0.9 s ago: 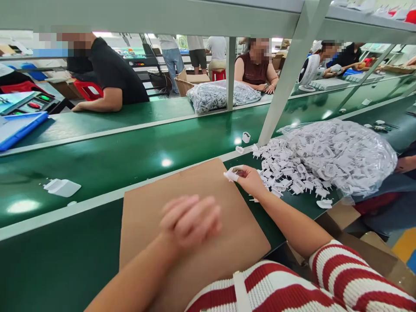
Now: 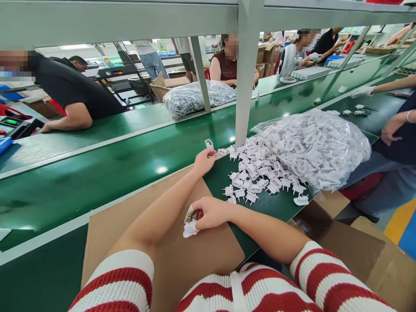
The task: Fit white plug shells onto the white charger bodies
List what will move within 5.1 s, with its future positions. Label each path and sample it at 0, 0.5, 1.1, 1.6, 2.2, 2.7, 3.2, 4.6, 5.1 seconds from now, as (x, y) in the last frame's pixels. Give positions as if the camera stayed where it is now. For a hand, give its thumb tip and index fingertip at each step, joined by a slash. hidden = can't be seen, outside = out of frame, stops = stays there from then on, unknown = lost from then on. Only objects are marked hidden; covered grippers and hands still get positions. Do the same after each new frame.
white two-pin plug shell: (190, 229) (187, 194) (157, 222) (145, 233) (147, 234) (144, 234) (140, 244) (140, 170) (140, 170)
white charger body: (209, 146) (197, 154) (153, 230) (146, 234) (146, 237) (143, 237) (139, 244) (147, 173) (147, 173)
left hand: (213, 157)/(214, 152) (201, 157)/(198, 149) (194, 220)/(191, 205) (191, 217)/(193, 212) (191, 217)/(193, 214) (192, 217)/(192, 214) (182, 222)/(193, 217) (179, 156)/(160, 145) (237, 153)/(236, 150)
right hand: (195, 232)/(188, 227) (192, 196)/(193, 189) (186, 206)/(187, 197) (192, 209)/(181, 208) (191, 209)/(182, 210) (197, 208)/(187, 212) (199, 209)/(190, 216) (228, 174)/(235, 166) (223, 164)/(226, 160)

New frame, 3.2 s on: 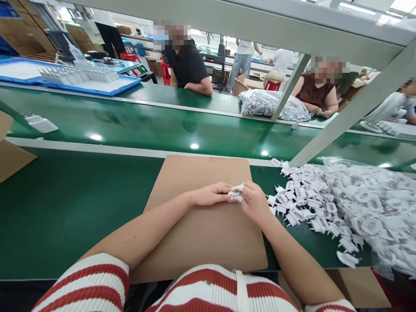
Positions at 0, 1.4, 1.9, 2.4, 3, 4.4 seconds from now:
white two-pin plug shell: (234, 195) (263, 145) stops
white charger body: (231, 195) (258, 149) stops
left hand: (234, 199)/(239, 200) (244, 146)/(236, 130) (291, 171)/(290, 167) unknown
right hand: (245, 197)/(238, 198) (275, 184)/(283, 180) (280, 173)/(282, 171) (268, 173)/(268, 168) (253, 184)/(247, 178) (244, 192)/(239, 180)

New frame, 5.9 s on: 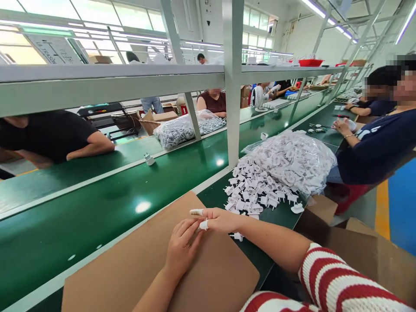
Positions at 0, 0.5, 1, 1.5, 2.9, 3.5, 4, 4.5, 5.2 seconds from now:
left hand: (201, 230)/(204, 221) (202, 231)/(205, 224) (204, 233)/(208, 229) (199, 227)/(202, 221) (194, 224)/(199, 218) (195, 222)/(196, 217) (255, 189)/(259, 183) (272, 174)/(275, 163) (261, 172)/(271, 171)
right hand: (199, 230)/(186, 217) (197, 235)/(182, 225) (194, 242)/(186, 219) (194, 226)/(190, 215) (207, 206)/(202, 199) (285, 165)/(281, 165) (287, 164)/(284, 163) (285, 161)/(280, 161) (285, 169)/(280, 167)

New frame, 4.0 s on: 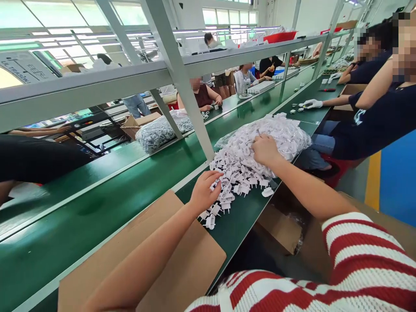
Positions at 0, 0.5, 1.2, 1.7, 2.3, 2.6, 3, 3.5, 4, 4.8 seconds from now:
white charger body: (189, 137) (189, 137) (189, 137) (189, 137) (189, 137) (189, 137) (189, 137) (189, 137) (189, 137) (121, 210)
left hand: (220, 182)/(224, 175) (244, 163)/(246, 153) (233, 163)/(243, 160) (236, 167)/(245, 159) (234, 169)/(242, 169) (232, 172)/(240, 172) (229, 176)/(239, 171) (227, 181)/(237, 178) (224, 184)/(235, 177) (148, 200)/(146, 201)
right hand: (257, 152)/(255, 151) (253, 149)/(250, 150) (255, 158)/(250, 156) (255, 158)/(250, 157) (254, 160)/(250, 159) (252, 161)/(248, 160) (240, 165)/(241, 157) (244, 145)/(242, 144) (247, 140)/(244, 135) (208, 185)/(203, 184)

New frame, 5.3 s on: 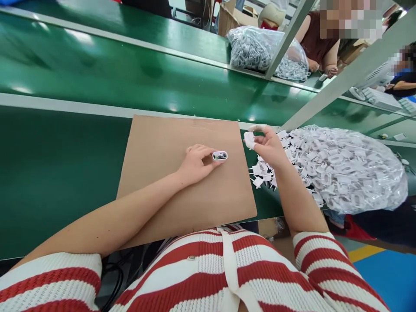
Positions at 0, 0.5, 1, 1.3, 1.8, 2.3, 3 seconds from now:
white charger body: (219, 156) (208, 135) (204, 138) (195, 142) (188, 147) (188, 148) (237, 151)
white two-pin plug shell: (249, 140) (231, 151) (232, 149) (218, 156) stops
right hand: (248, 143)/(248, 130) (233, 152)/(232, 143) (230, 150)/(235, 141) (224, 157)/(221, 150) (223, 156)/(220, 152) (225, 156)/(220, 154) (222, 158)/(217, 151)

